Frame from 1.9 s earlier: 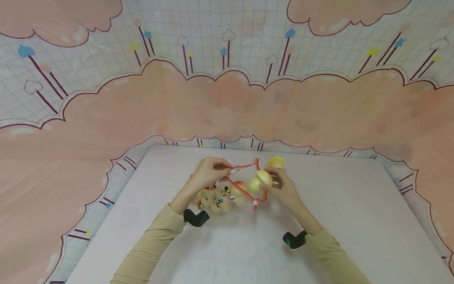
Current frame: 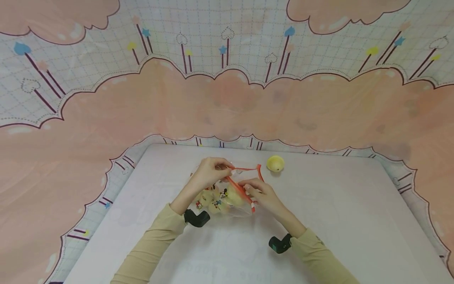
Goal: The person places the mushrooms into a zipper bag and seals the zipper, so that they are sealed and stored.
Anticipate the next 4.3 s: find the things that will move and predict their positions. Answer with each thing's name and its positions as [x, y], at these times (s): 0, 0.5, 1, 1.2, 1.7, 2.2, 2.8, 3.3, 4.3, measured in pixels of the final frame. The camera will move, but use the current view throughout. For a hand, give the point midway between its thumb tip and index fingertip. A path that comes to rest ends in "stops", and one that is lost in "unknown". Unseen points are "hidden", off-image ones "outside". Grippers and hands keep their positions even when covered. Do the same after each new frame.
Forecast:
pale yellow toy mushroom: [236, 195] [232, 204] stops
right hand: [237, 185] [237, 187] [242, 188] [246, 187] [258, 186] [270, 184] [277, 179] [279, 173] [275, 165]

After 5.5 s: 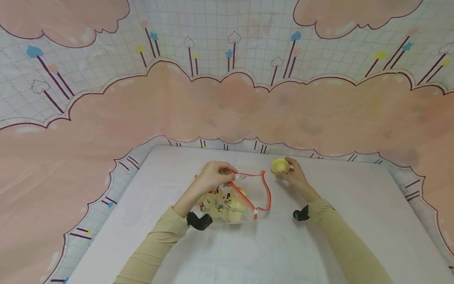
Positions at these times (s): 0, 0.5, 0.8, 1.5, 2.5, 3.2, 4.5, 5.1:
yellow toy mushroom: [280, 167] [279, 167] [279, 168] [280, 170] [288, 175] [275, 186] [252, 192] [250, 195]
left hand: [231, 175] [231, 176] [230, 176] [231, 176] [232, 176] [234, 177] [240, 180] [242, 181]
right hand: [277, 165] [276, 166] [276, 166] [277, 168] [285, 173] [273, 185] [250, 191] [250, 196]

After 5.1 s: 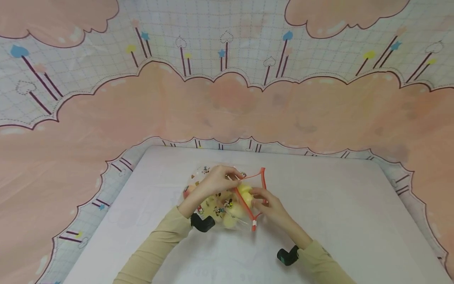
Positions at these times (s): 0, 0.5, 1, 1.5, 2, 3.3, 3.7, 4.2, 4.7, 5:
pale yellow toy mushroom: [232, 215] [232, 216] [230, 216] [224, 215] [224, 215] [220, 218] stops
yellow toy mushroom: [245, 195] [245, 194] [245, 194] [236, 202] stops
left hand: [237, 181] [239, 182] [239, 181] [241, 182] [244, 183] [244, 188] [245, 197] [249, 212] [254, 228] [257, 239]
right hand: [245, 196] [246, 195] [246, 201] [242, 204] [248, 200] [257, 201] [260, 203] [257, 204] [255, 202] [258, 205]

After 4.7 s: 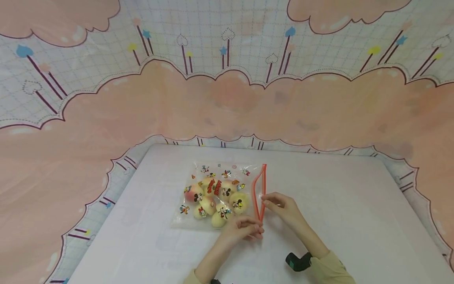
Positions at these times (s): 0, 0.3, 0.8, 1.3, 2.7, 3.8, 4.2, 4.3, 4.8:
left hand: [256, 226] [259, 236] [258, 248] [256, 238] [256, 226] stops
right hand: [257, 199] [260, 203] [262, 217] [259, 225] [255, 224] stops

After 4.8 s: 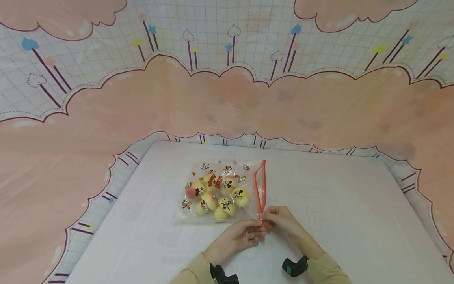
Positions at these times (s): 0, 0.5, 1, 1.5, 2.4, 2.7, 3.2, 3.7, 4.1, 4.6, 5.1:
right hand: [257, 218] [256, 217] [255, 217] [256, 215] [256, 212] [256, 211] [256, 210] [256, 209] [255, 208] [255, 205] [255, 204]

